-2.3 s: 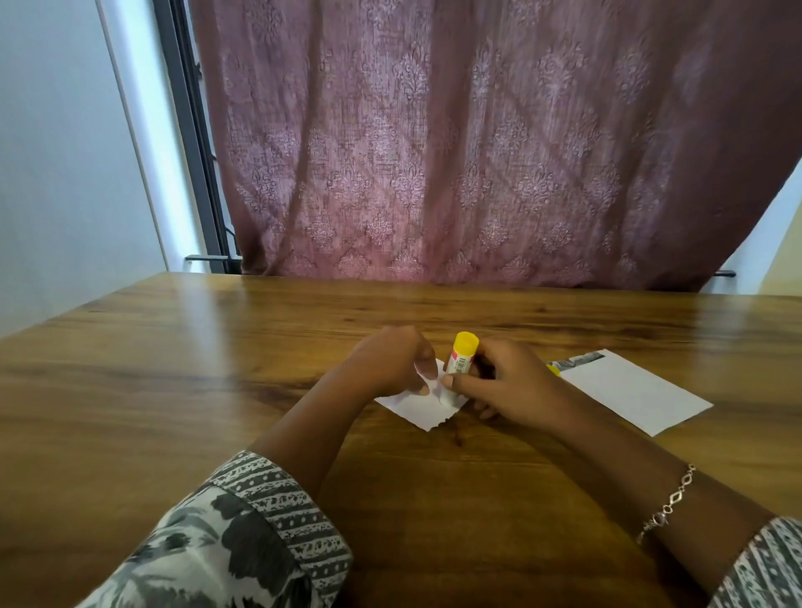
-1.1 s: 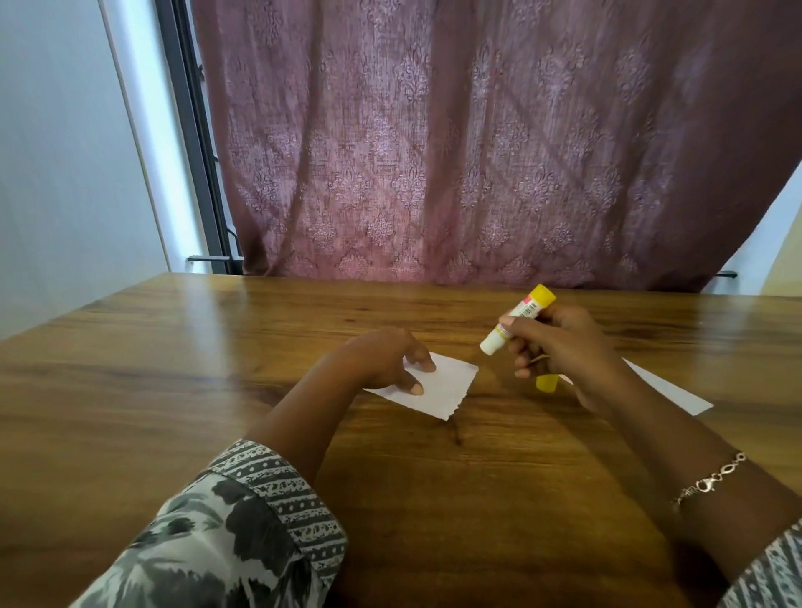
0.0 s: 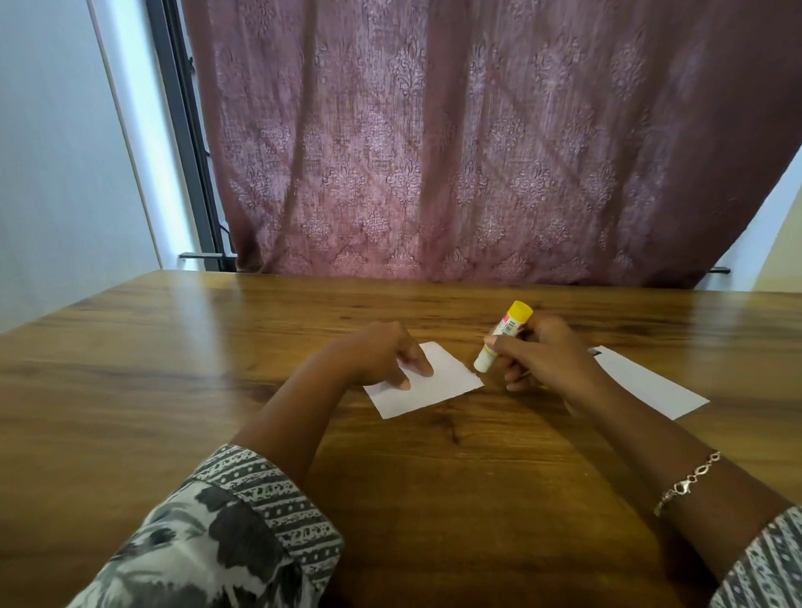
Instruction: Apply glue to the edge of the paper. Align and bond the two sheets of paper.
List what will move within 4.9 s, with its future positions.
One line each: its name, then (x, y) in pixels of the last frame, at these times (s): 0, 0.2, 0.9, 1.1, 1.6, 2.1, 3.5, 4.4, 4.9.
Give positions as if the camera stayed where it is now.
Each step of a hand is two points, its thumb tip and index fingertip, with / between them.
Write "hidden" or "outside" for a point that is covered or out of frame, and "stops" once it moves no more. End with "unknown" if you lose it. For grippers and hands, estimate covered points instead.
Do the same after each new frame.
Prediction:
white and yellow glue stick: (503, 336) (502, 336) (489, 329) (486, 332) (480, 337) (471, 346) (533, 310) (531, 325) (534, 327)
left hand: (405, 383)/(430, 365) (409, 382)/(429, 363) (433, 377)/(427, 357) stops
right hand: (483, 333)/(487, 336) (483, 333)/(488, 338) (473, 328)/(482, 330) (472, 330)/(482, 331) (464, 335)/(474, 336) (454, 344)/(463, 342) (530, 302)/(527, 297) (521, 336)/(523, 311) (521, 342)/(524, 313)

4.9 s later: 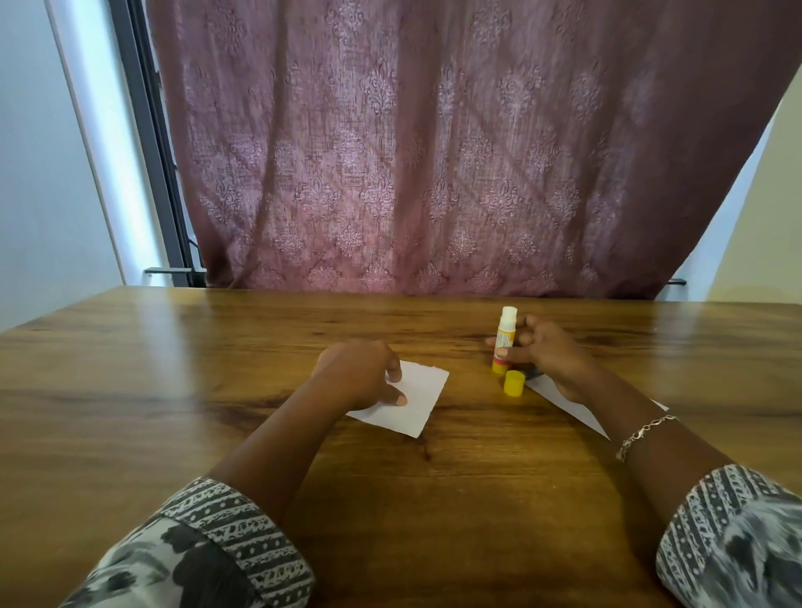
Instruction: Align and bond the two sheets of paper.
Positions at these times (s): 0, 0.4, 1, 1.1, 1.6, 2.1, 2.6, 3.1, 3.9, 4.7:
plain white paper sheet: (407, 397) (410, 397) (412, 396) (411, 397) (392, 395) (392, 395) (392, 395) (393, 397) (368, 387) (378, 378)
white paper sheet with printed strip: (574, 406) (574, 406) (598, 395) (598, 390) (578, 247) (446, 288) (454, 321) (463, 322) (436, 359) (441, 356)
left hand: (406, 391)/(400, 370) (407, 391)/(401, 370) (405, 393)/(401, 370) (405, 391)/(401, 369) (413, 327)/(409, 333) (391, 309)/(391, 315) (398, 314)/(398, 312) (386, 392)/(341, 375) (383, 329)/(389, 331) (407, 319)/(411, 313)
right hand: (493, 355)/(495, 327) (573, 365)/(579, 360) (571, 380)/(578, 370) (580, 373)/(588, 361) (596, 266)/(589, 259) (443, 347)/(444, 332) (503, 284)/(498, 280) (509, 279)/(508, 274) (479, 305)/(479, 300) (477, 310)/(475, 297)

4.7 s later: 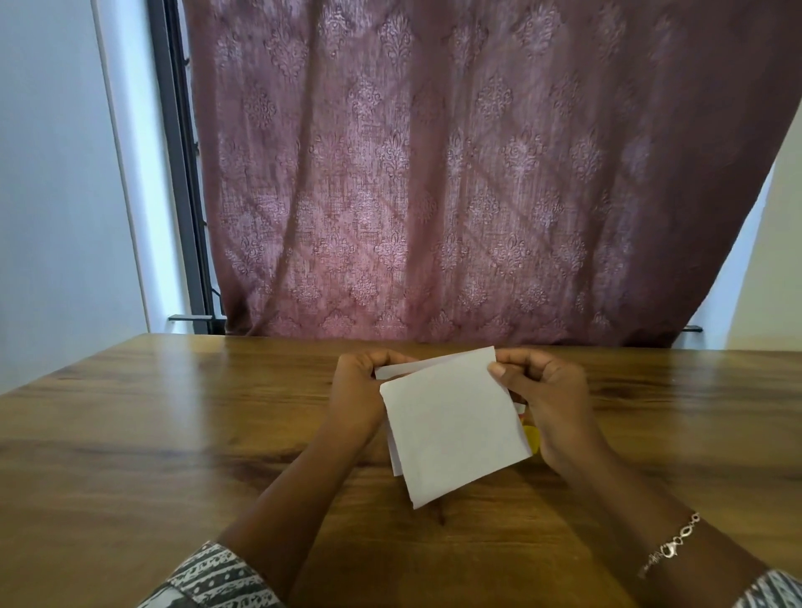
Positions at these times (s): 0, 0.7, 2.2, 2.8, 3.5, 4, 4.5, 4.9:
plain white paper sheet: (393, 439) (403, 419) hidden hidden hidden hidden hidden hidden
white paper sheet with printed strip: (455, 424) (467, 401) (461, 391) (447, 389) (441, 390) (422, 384) (424, 395) (425, 398)
left hand: (420, 374)/(424, 369) (406, 362)/(412, 351) (407, 338)/(416, 340) (396, 341)/(401, 342) (392, 338)/(392, 336) (388, 331)/(390, 331) (416, 341)/(418, 342) (420, 342)/(420, 347)
right hand: (489, 366)/(486, 352) (509, 355)/(513, 351) (509, 354)/(509, 350) (499, 351)/(497, 348) (497, 350)/(494, 349) (486, 334)/(491, 317) (428, 341)/(423, 344) (426, 347)/(426, 349)

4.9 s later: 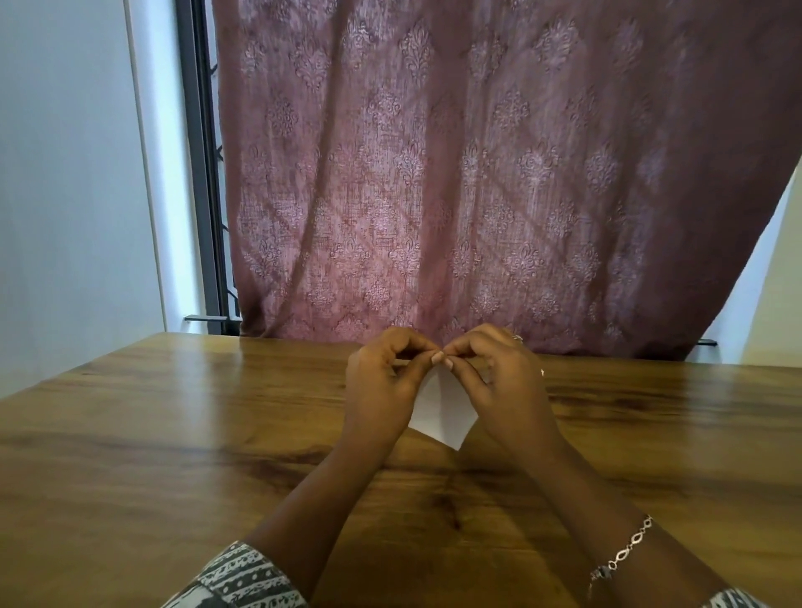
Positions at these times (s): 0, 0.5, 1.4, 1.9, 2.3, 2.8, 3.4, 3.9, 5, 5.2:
white paper sheet with printed strip: (442, 404) (433, 390) (430, 381) (440, 417) (440, 419) (427, 399) (413, 381) (425, 387) (440, 413) (425, 393)
left hand: (438, 348)/(438, 353) (405, 328)/(408, 331) (380, 322)/(385, 327) (465, 353)/(462, 351) (451, 352)/(446, 365) (420, 338)/(424, 346) (372, 311)/(378, 318) (374, 320)/(381, 330) (445, 339)/(441, 353) (412, 323)/(412, 332)
right hand: (444, 353)/(443, 355) (465, 353)/(465, 358) (485, 346)/(488, 348) (461, 358)/(466, 365) (452, 363)/(456, 367) (451, 376)/(457, 380) (473, 374)/(473, 378) (470, 359)/(465, 367) (447, 370)/(447, 377) (453, 379)/(454, 384)

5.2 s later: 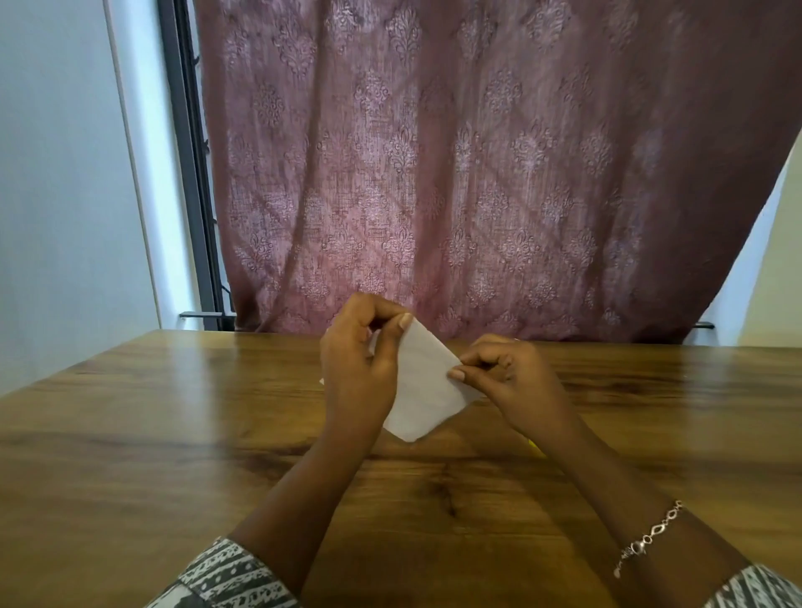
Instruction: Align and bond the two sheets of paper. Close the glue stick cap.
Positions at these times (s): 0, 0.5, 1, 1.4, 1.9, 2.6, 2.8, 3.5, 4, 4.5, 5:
white and yellow glue stick: (530, 382) (530, 382) (530, 382) (530, 382) (530, 382) (530, 382) (530, 382) (530, 382) (530, 382) (527, 385) (460, 378)
white paper sheet with printed strip: (419, 382) (419, 373) (440, 412) (433, 394) (412, 384) (411, 390) (406, 414) (411, 433) (425, 438) stops
left hand: (403, 311)/(403, 320) (361, 308)/(368, 314) (455, 346)/(449, 352) (434, 332)/(434, 345) (385, 311)/(389, 314) (362, 365)/(354, 351) (384, 395)/(363, 353) (391, 413)/(385, 384) (411, 390)/(394, 359) (431, 389)/(410, 364) (458, 383)/(462, 352)
right hand: (447, 368)/(448, 373) (475, 345)/(471, 346) (452, 356)/(452, 363) (443, 374)/(444, 377) (457, 369)/(459, 376) (448, 397)/(459, 369) (437, 425)/(434, 389) (427, 428)/(442, 414) (541, 376)/(548, 358) (510, 397)/(514, 383) (446, 389)/(442, 368)

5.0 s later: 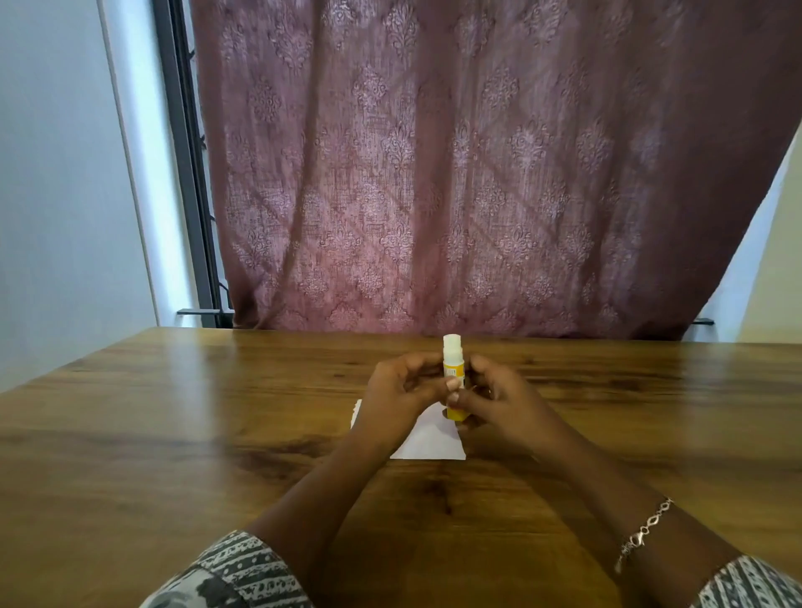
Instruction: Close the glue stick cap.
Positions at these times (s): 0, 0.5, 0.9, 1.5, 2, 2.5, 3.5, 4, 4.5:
white and yellow glue stick: (454, 376) (448, 370) (461, 365) (464, 369) (462, 363) (470, 355) (467, 363) stops
left hand: (454, 380)/(458, 350) (460, 382)/(464, 360) (472, 385)/(474, 364) (464, 387)/(466, 369) (463, 373)/(466, 355) (473, 371)/(473, 351) (473, 375)/(474, 352) (473, 380)/(475, 354) (473, 383)/(475, 357)
right hand: (443, 387)/(438, 365) (437, 422)/(436, 372) (441, 432)/(446, 380) (444, 428)/(441, 378) (442, 415)/(438, 370) (458, 405)/(449, 367) (450, 422)/(447, 378) (445, 425)/(442, 381) (442, 431)/(442, 383)

